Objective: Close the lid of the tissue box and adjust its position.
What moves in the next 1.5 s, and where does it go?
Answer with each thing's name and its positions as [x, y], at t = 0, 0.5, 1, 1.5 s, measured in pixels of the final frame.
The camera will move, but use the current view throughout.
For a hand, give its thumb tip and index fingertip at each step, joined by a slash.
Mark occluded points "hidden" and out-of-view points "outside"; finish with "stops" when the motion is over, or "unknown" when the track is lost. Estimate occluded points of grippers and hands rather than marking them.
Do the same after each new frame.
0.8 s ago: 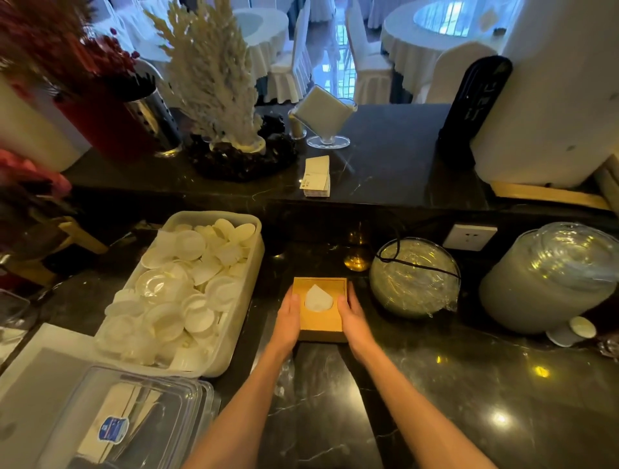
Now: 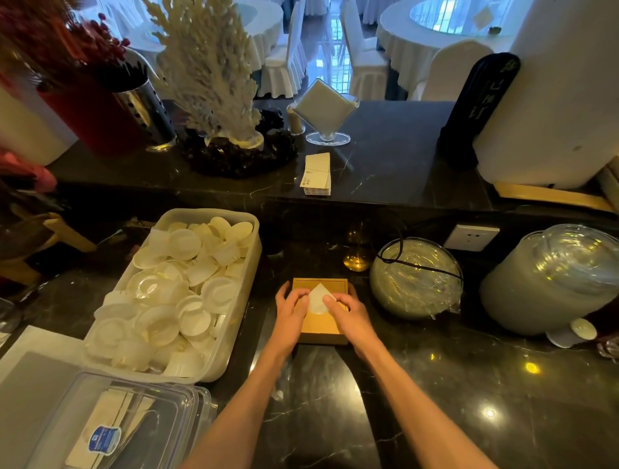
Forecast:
left hand: [310, 297]/[315, 295] [306, 297]/[303, 284] [297, 302]/[290, 287] [310, 354]/[296, 308]
right hand: [321, 296]/[320, 294] [331, 300]/[339, 278] [334, 311]/[349, 287] [316, 354]/[331, 315]

